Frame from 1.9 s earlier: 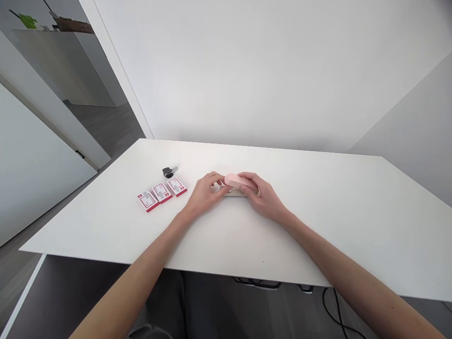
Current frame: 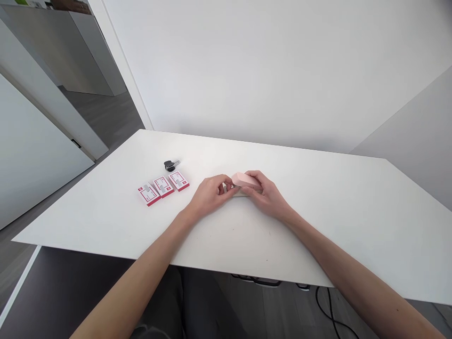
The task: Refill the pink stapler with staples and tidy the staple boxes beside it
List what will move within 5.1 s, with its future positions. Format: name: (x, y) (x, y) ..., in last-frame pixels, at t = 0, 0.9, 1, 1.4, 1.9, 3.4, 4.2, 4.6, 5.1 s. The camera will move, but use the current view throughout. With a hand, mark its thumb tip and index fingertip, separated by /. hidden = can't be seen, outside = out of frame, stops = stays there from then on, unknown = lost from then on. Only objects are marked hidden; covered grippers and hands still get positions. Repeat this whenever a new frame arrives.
red and white staple box: (179, 180) (179, 180) (179, 180) (179, 180) (179, 180) (179, 180) (185, 183) (215, 194) (231, 196)
left hand: (240, 189)/(232, 192) (241, 193)/(238, 193) (241, 194)/(239, 193) (241, 194)/(240, 192) (238, 193)/(236, 190) (219, 178)/(219, 168) (192, 187)/(183, 173) (222, 209)/(218, 184) (233, 212)/(229, 185)
right hand: (243, 187)/(243, 179) (247, 183)/(244, 175) (247, 183)/(243, 176) (250, 184)/(250, 181) (256, 176)/(259, 180) (260, 178)/(265, 169) (264, 174)/(269, 165) (249, 186)/(250, 186) (235, 197)/(225, 195)

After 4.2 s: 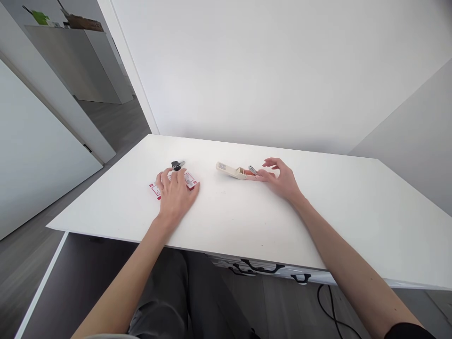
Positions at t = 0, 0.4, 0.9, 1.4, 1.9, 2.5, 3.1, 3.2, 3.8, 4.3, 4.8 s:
red and white staple box: (190, 180) (217, 188) (231, 189) (231, 193) (227, 186) (224, 182) (220, 177) (220, 179) (221, 181) (211, 175) (219, 178)
small metal strip of staples: hidden hidden hidden hidden hidden (236, 185) (233, 182) (234, 183) (233, 187) (237, 189) (235, 198)
left hand: (197, 183)/(189, 170) (223, 201)/(220, 179) (232, 202)/(228, 179) (230, 196)/(225, 187) (225, 188)/(219, 183) (221, 185)/(211, 174) (215, 179)/(206, 171) (215, 179)/(207, 171) (216, 181)/(209, 173) (208, 175)/(200, 171) (214, 178)/(207, 170)
right hand: (260, 171)/(265, 163) (246, 180)/(247, 180) (233, 189)/(226, 188) (233, 191)/(224, 193) (232, 198)/(227, 185) (232, 194)/(230, 182) (238, 186)/(233, 179) (239, 187)/(232, 181) (236, 194)/(233, 191) (237, 193)/(237, 192) (240, 181)/(238, 190)

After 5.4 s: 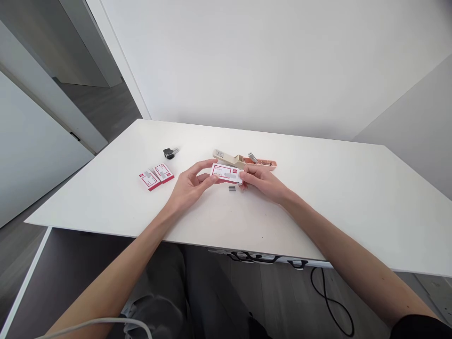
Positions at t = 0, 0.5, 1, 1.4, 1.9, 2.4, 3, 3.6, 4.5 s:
red and white staple box: (227, 173) (231, 179) (189, 161) (184, 166) (183, 167) (182, 169) (179, 169) stops
small metal strip of staples: (232, 188) (232, 188) (232, 188) (232, 188) (231, 188) (231, 186) (245, 159) (267, 146) (262, 145)
left hand: (219, 176)/(218, 162) (226, 185)/(225, 172) (192, 167)/(182, 162) (190, 170)/(179, 165) (190, 172)/(191, 167) (189, 174)/(190, 165) (202, 174)/(203, 162) (217, 167)/(220, 153) (221, 170)/(226, 166)
right hand: (239, 172)/(245, 185) (240, 177)/(244, 188) (237, 171)/(246, 185) (234, 176)/(244, 190) (233, 189)/(233, 184) (232, 189)/(232, 190) (250, 158)/(242, 160) (269, 139)/(262, 151) (264, 146)/(262, 145)

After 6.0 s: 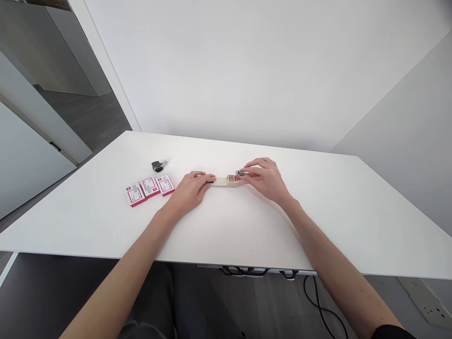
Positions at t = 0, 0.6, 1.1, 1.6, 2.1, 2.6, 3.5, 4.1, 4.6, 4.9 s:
left hand: (210, 184)/(217, 181) (211, 185)/(216, 181) (212, 185)/(217, 181) (213, 187)/(219, 183) (217, 192)/(222, 187) (219, 195)/(223, 186) (221, 196)/(219, 188) (220, 195)/(218, 188) (214, 191)/(214, 185) (214, 205)/(215, 200)
right hand: (242, 175)/(239, 174) (274, 151)/(259, 166) (264, 152)/(257, 161) (245, 169)/(245, 162) (241, 173)/(238, 165) (238, 178)/(232, 169) (233, 184)/(228, 177) (229, 190)/(223, 178) (228, 188)/(228, 177) (230, 186)/(231, 175)

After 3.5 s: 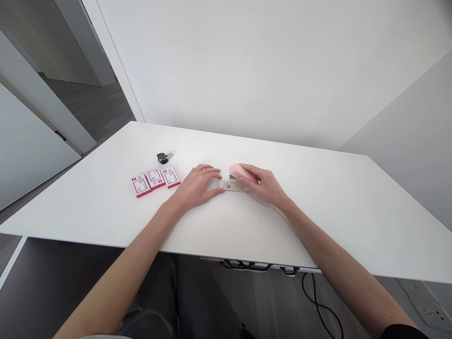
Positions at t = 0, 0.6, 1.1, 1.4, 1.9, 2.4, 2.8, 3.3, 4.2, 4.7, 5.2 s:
pink and cream stapler: (238, 179) (239, 179) (237, 178) (239, 177) (242, 178) (248, 179) (257, 183) (260, 195) stops
red and white staple box: (170, 176) (170, 176) (170, 176) (170, 176) (170, 176) (170, 176) (173, 181) (183, 184) (250, 209) (272, 216) (272, 216)
left hand: (225, 190)/(223, 181) (225, 188)/(222, 182) (218, 185)/(219, 178) (218, 198)/(219, 193) (213, 204)/(214, 200) (199, 193)/(201, 188) (181, 189)/(176, 176) (186, 194)/(189, 177) (242, 217)/(244, 191) (204, 198)/(202, 175) (161, 188)/(145, 165)
right hand: (239, 177)/(233, 170) (234, 184)/(229, 172) (234, 182)/(233, 170) (235, 180)/(237, 169) (238, 181)/(240, 170) (244, 182)/(247, 170) (254, 188)/(259, 170) (252, 208)/(269, 181) (295, 209)/(290, 195) (295, 210)/(289, 198) (294, 211)/(288, 200)

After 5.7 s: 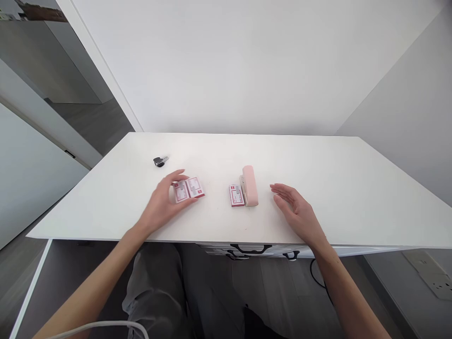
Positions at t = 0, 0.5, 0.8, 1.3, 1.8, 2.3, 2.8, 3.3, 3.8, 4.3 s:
red and white staple box: (195, 187) (234, 191) (236, 191) (237, 196) (238, 200) stops
red and white staple box: (182, 191) (221, 191) (222, 190) (238, 190) stops
left hand: (196, 197)/(184, 172) (236, 202)/(230, 172) (238, 203)/(232, 167) (250, 204)/(241, 166) (236, 182)/(229, 175) (236, 187)/(230, 176) (232, 187)/(231, 178) (231, 190)/(234, 181) (239, 200)/(237, 182) (232, 197)/(229, 178)
right hand: (276, 196)/(273, 187) (276, 195)/(273, 186) (276, 195)/(272, 186) (275, 195)/(272, 186) (261, 211)/(257, 190) stops

